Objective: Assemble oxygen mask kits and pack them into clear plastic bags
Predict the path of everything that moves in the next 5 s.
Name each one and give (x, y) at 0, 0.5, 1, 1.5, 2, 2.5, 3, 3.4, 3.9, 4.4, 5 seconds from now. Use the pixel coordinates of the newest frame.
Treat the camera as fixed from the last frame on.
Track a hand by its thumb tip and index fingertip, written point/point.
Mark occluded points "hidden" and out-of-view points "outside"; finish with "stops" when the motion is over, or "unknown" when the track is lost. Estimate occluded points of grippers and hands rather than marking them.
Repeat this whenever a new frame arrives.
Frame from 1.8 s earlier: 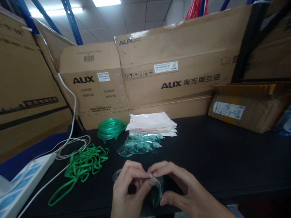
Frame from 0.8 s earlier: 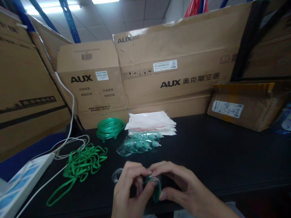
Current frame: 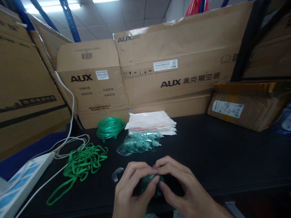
clear green oxygen mask: (151, 184) (149, 182) (164, 181) (163, 192) (164, 192) (172, 184) (182, 160) (173, 151) (168, 151) (164, 149) (166, 151)
green elastic strap: hidden hidden hidden (94, 154) (72, 121) (142, 146) (148, 166) (147, 167) (149, 169) (151, 170) (151, 174)
left hand: (153, 176)/(156, 175) (157, 178)/(159, 174) (131, 166)/(136, 164) (99, 154)/(99, 142) (74, 118)/(77, 114) (140, 140)/(137, 135) (136, 166)/(144, 156) (148, 162)/(143, 164) (148, 156)/(151, 158) (155, 144)/(154, 154) (159, 149)/(159, 152)
right hand: (161, 183)/(154, 181) (160, 178)/(156, 182) (163, 170)/(162, 173) (164, 176)/(161, 181) (164, 176)/(161, 183) (171, 166)/(171, 170) (185, 151)/(182, 146) (181, 141)/(173, 144) (171, 140)/(170, 143) (168, 149)/(168, 144) (172, 145)/(164, 140)

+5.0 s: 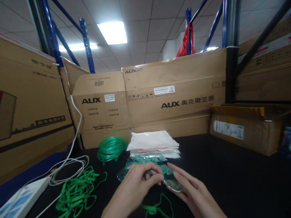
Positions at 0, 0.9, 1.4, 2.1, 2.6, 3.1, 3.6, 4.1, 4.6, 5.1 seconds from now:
clear green oxygen mask: (170, 179) (171, 182) (171, 182) (172, 182) (173, 187) (173, 192) (171, 190) (172, 187) (173, 188) (168, 191)
green elastic strap: (156, 208) (156, 208) (156, 207) (156, 207) (168, 209) (165, 211) (164, 208) (170, 192) (174, 194) (181, 188)
left hand: (163, 176)/(163, 179) (163, 173)/(163, 179) (163, 172)/(164, 178) (163, 173)/(165, 179) (168, 183)/(173, 189) (164, 182)/(167, 188) (165, 185)/(166, 183) (181, 198)/(177, 188) (176, 202)/(176, 194) (169, 204)/(169, 194)
right hand: (176, 171)/(167, 164) (177, 170)/(166, 167) (177, 173)/(166, 169) (177, 172)/(167, 169) (177, 182)/(168, 172) (178, 183)/(169, 177) (175, 190)/(172, 188) (180, 184)/(180, 195) (186, 180)/(186, 192) (200, 170)/(199, 177)

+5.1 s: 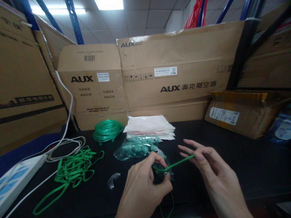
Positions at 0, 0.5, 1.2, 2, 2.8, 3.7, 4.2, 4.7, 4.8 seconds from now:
clear green oxygen mask: (162, 167) (168, 161) (171, 156) (183, 172) (178, 173) (178, 171) (175, 172) (174, 174) (174, 174)
green elastic strap: (175, 165) (164, 171) (154, 183) (144, 195) (170, 196) (161, 189) (157, 173) (161, 173) (161, 173)
left hand: (163, 177)/(163, 169) (164, 171)/(163, 163) (142, 188)/(147, 189) (121, 154)/(119, 151) (160, 163)/(165, 165) (161, 163)/(170, 168) (159, 165)/(168, 169) (163, 169)/(170, 167) (163, 169)/(170, 167)
right hand: (196, 149)/(193, 155) (170, 170)/(165, 148) (173, 164)/(172, 144) (189, 188)/(176, 163) (177, 189)/(174, 169) (168, 183)/(171, 165) (188, 168)/(175, 165) (172, 172)/(170, 170) (171, 172)/(171, 173)

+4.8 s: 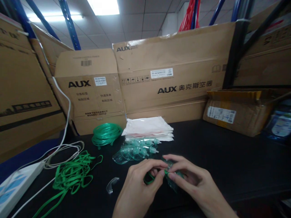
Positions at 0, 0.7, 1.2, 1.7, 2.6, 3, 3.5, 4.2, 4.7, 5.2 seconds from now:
clear green oxygen mask: (172, 177) (168, 172) (165, 171) (163, 172) (181, 163) (171, 168) (166, 168) (162, 170) stops
green elastic strap: (159, 176) (161, 174) (163, 171) (153, 172) (147, 169) (157, 174) (156, 175) (170, 184) (165, 174) (165, 174)
left hand: (161, 171)/(168, 169) (167, 174)/(170, 171) (161, 174)/(164, 170) (156, 172)/(158, 168) (124, 160)/(120, 155) (152, 171)/(153, 159) (157, 164)/(161, 157) (153, 163)/(158, 159) (150, 160)/(156, 159) (150, 160)/(156, 158)
right hand: (169, 175)/(169, 175) (171, 168)/(172, 174) (180, 159)/(179, 165) (180, 162)/(174, 160) (179, 163)/(174, 152) (167, 173)/(169, 159) (166, 176)/(163, 157) (160, 205)/(161, 157) (166, 184)/(162, 160) (165, 183)/(162, 162)

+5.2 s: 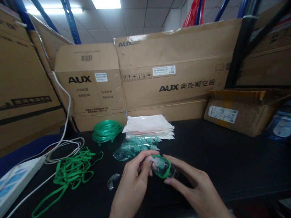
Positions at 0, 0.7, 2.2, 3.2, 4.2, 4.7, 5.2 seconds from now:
clear green oxygen mask: (163, 167) (172, 160) (167, 166) (180, 158) (212, 157) (202, 174) (204, 179)
green elastic strap: (166, 171) (158, 173) (155, 178) (164, 174) (194, 161) (188, 171) (190, 178)
coiled green oxygen tube: hidden hidden (110, 125) (95, 67) (168, 177) (165, 178) (162, 179)
left hand: (152, 157)/(158, 155) (131, 122)/(130, 125) (116, 118)/(113, 119) (89, 42)/(96, 49) (183, 201)/(185, 180) unknown
right hand: (166, 180)/(164, 160) (169, 169)/(169, 158) (167, 178)/(165, 161) (177, 165)/(180, 153) (203, 152)/(197, 148) (190, 175)/(185, 172) (199, 185)/(190, 182)

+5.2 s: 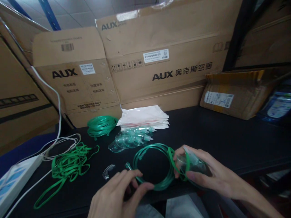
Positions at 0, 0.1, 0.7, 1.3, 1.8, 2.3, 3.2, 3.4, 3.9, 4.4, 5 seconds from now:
clear green oxygen mask: (191, 165) (193, 164) (191, 165) (158, 163) (140, 161) (148, 157) (152, 157) (153, 157) (151, 159) (153, 156) (153, 157)
green elastic strap: (178, 165) (179, 165) (177, 167) (148, 167) (141, 174) (148, 169) (149, 166) (148, 165) (144, 165) (146, 169) (146, 170)
coiled green oxygen tube: (154, 167) (154, 164) (155, 173) (149, 180) (148, 182) (148, 175) (146, 178) (146, 179) (147, 179) (144, 177) (144, 178)
left hand: (145, 178)/(140, 174) (140, 164)/(136, 160) (135, 165)/(136, 154) (130, 159)/(143, 150) (131, 159)/(140, 156) (132, 153)/(137, 148) (134, 155)/(140, 152) (133, 155)/(140, 153) (135, 155)/(140, 153) (133, 153)/(136, 152) (134, 157)/(137, 158)
right hand: (184, 171)/(178, 167) (187, 172)/(179, 167) (181, 174)/(175, 168) (148, 159)/(149, 161) (129, 157)/(131, 160) (142, 145)/(143, 155) (142, 151)/(146, 160) (143, 151)/(148, 161) (146, 170)/(143, 161) (142, 157)/(145, 160) (145, 162)/(146, 167)

